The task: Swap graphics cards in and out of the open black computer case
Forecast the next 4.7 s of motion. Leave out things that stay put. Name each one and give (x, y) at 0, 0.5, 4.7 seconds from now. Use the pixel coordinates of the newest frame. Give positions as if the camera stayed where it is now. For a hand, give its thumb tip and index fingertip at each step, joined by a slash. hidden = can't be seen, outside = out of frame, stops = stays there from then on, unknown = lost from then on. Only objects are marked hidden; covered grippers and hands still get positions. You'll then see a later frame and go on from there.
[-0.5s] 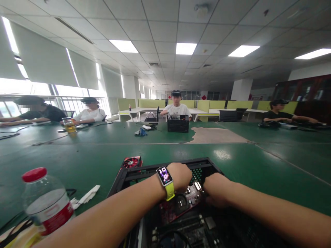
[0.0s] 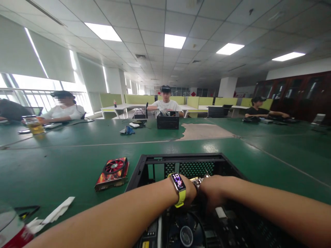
flame-patterned graphics card with red fan: (112, 174) (112, 174) (195, 208)

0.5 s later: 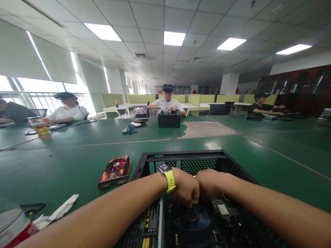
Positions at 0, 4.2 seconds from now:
flame-patterned graphics card with red fan: (115, 172) (195, 205)

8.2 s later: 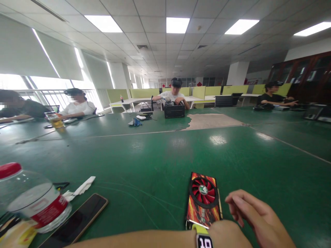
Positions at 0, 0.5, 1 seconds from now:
right hand: (233, 196)/(227, 207) (231, 194)/(225, 206) (223, 197)/(226, 203)

